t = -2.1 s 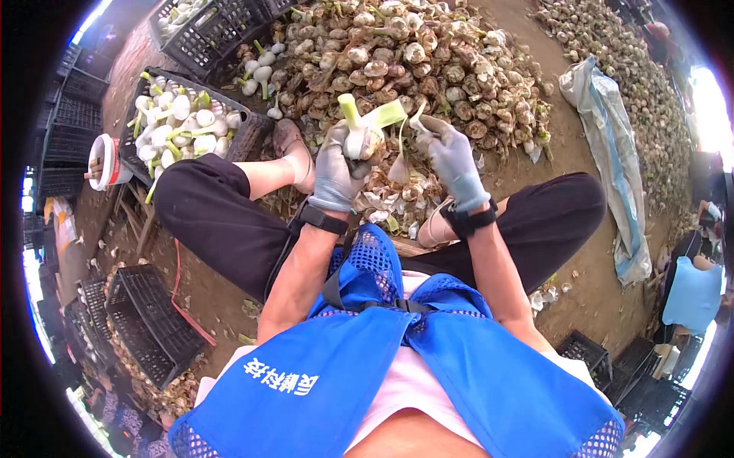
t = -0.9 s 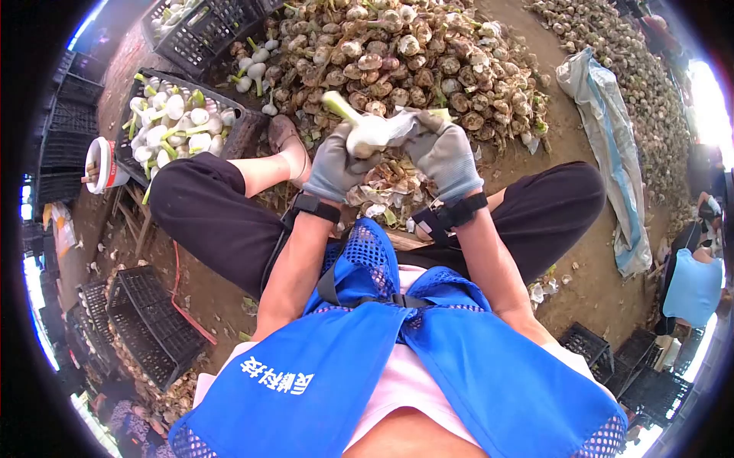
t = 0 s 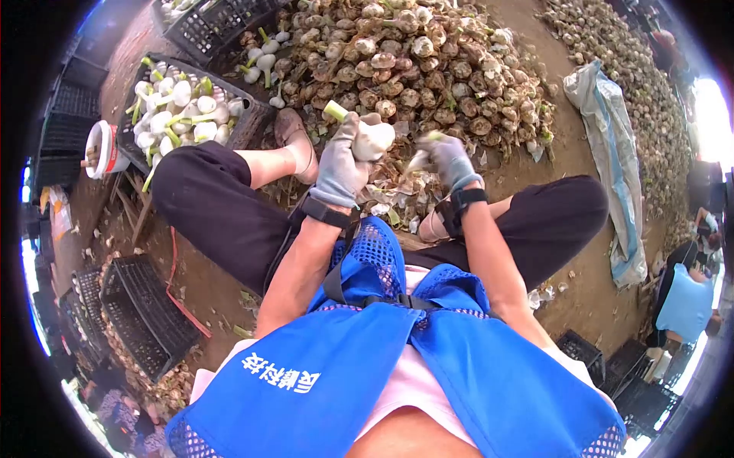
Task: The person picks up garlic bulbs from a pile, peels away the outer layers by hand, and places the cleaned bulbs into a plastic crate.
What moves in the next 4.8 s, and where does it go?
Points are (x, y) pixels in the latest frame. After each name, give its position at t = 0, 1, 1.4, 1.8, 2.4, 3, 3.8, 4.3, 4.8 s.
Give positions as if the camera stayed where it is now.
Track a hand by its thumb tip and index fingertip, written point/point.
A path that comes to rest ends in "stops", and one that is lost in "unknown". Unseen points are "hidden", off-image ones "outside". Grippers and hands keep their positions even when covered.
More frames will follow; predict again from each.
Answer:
garlic bulb with green stem: (372, 139) (388, 139) (393, 139) (375, 134) (380, 141) (363, 153) (353, 140) (350, 152) (181, 86)
left hand: (351, 117)/(375, 118) (378, 123)/(384, 120) (388, 121)/(390, 120) (361, 120)/(376, 112) (385, 131)/(389, 123) (352, 131)/(359, 126) (330, 114)/(349, 122) (324, 132)/(339, 135) (180, 111)/(196, 92)
right hand: (419, 144)/(419, 140) (412, 139)/(407, 131) (402, 160)/(401, 154) (418, 148)/(404, 142) (395, 148)/(394, 130) (371, 185)/(373, 189) (398, 158)/(394, 128) (387, 162)/(389, 147) (405, 165)/(409, 164)

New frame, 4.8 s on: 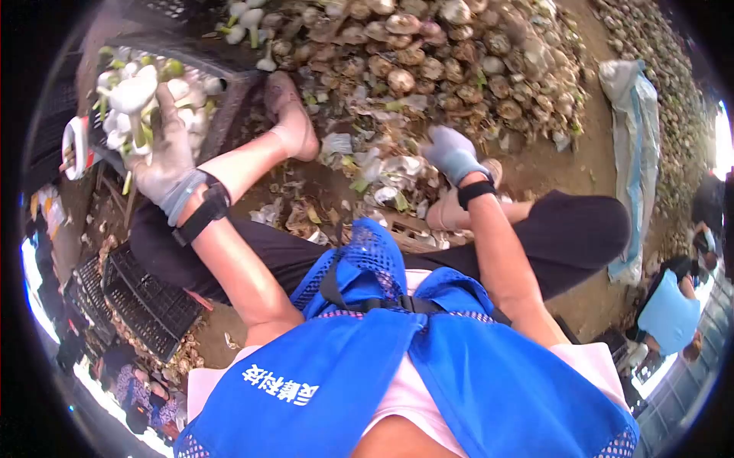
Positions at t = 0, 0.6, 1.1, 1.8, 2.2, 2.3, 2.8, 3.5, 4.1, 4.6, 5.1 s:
garlic bulb with green stem: hidden (395, 148) (424, 173) (394, 158) (407, 159) (410, 158) (411, 158) (403, 153) (369, 133) (386, 156) (384, 150)
left hand: (137, 128)/(155, 93) (381, 135)/(398, 132) (430, 185)/(431, 142) (376, 140)/(399, 136) (405, 153)/(412, 135) (402, 153)/(408, 135) (405, 144)/(408, 139) (383, 141)/(400, 138) (340, 115)/(358, 119) (377, 121)/(375, 130) (380, 121)/(366, 139)
right hand: (420, 153)/(425, 150) (407, 164)/(410, 156) (454, 159)/(439, 152) (430, 157)/(419, 146) (450, 158)/(437, 140) (446, 159)/(434, 147) (434, 164)/(422, 155) (425, 158)/(424, 157) (425, 162)/(429, 141) (400, 157)/(401, 148) (402, 166)/(413, 145)

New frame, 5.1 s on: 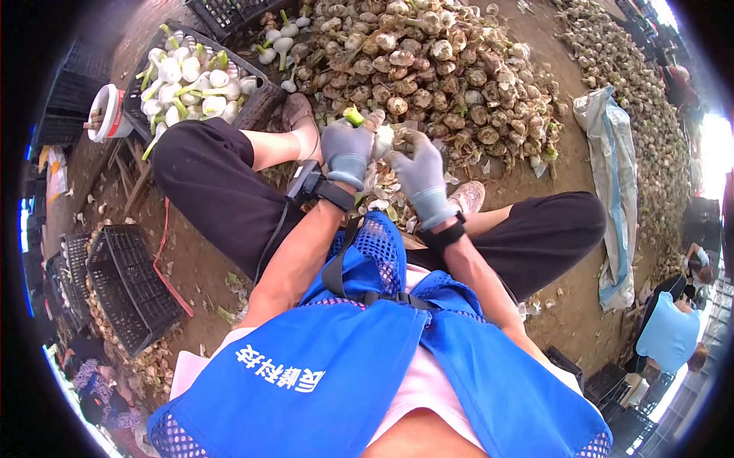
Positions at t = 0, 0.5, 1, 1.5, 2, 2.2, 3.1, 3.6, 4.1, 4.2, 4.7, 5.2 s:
garlic bulb with green stem: (381, 139) (372, 137) (368, 133) (368, 136) (260, 80) (154, 35) hidden hidden hidden hidden hidden hidden
garlic bulb with green stem: hidden hidden hidden hidden hidden hidden (409, 77) (402, 135) (408, 143) (392, 143) (399, 127) (394, 136)
left hand: (379, 116)/(367, 133) (360, 116)/(364, 114) (353, 118)/(365, 120) (351, 116)/(353, 120) (241, 82)/(254, 84) (150, 60)/(164, 48) (358, 101)/(380, 107) (409, 130)/(408, 110) (415, 140)/(413, 124) (379, 125)/(396, 125) (383, 114)/(397, 116) (404, 126)/(403, 118)
right hand: (395, 148)/(404, 135) (418, 153)/(415, 149) (380, 134)/(375, 140) (380, 147)/(383, 150) (389, 160)/(397, 163) (394, 145)/(401, 146) (415, 83)/(417, 64) (431, 123)/(423, 120) (424, 151)/(419, 145) (414, 146)/(410, 142) (415, 147)/(411, 140) (406, 157)/(399, 146)

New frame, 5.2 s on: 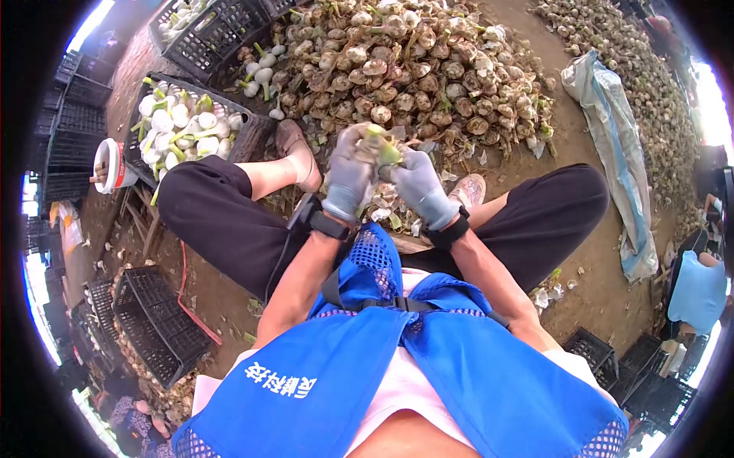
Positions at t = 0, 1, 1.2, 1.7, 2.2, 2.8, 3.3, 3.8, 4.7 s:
garlic bulb with green stem: (372, 147) (351, 147) (350, 139) (351, 130) (343, 132) hidden hidden hidden hidden
purplish garlic bulb with stem: hidden hidden hidden hidden hidden (374, 54) (368, 131) (387, 143) (368, 153)
left hand: (377, 135)/(376, 127) (329, 135)/(334, 139) (326, 132)/(331, 135) (326, 130)/(327, 128) (319, 130)/(324, 125) (284, 123)/(298, 118) (362, 128)/(367, 117) (386, 141)/(381, 129) (349, 135)/(371, 144)
right hand: (389, 164)/(379, 155) (392, 149)/(385, 146) (388, 169)/(393, 161) (389, 174)/(388, 166) (385, 182)/(382, 181) (374, 74)/(363, 61) (398, 118)/(389, 112) (415, 132)/(404, 129) (393, 144)/(387, 143)

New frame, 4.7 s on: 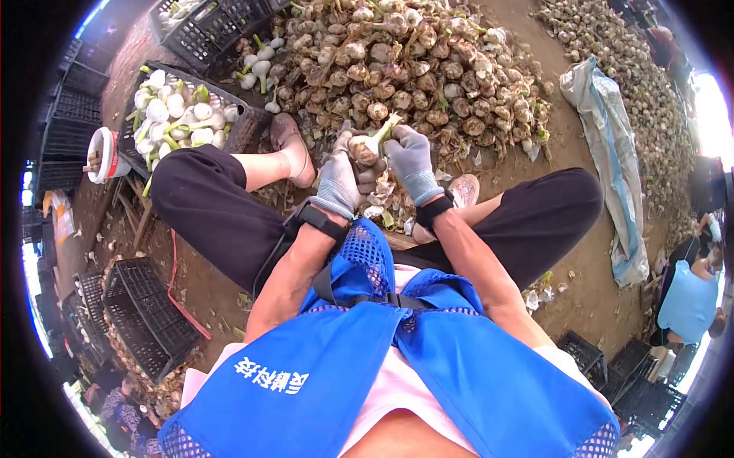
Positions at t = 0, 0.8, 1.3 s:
purplish garlic bulb with stem: (364, 150) (373, 149) (378, 156)
left hand: (345, 131)/(367, 141) (360, 141)/(379, 145) (403, 153)/(386, 141)
right hand: (390, 142)/(384, 140) (397, 152)/(387, 145) (404, 166)/(396, 165)

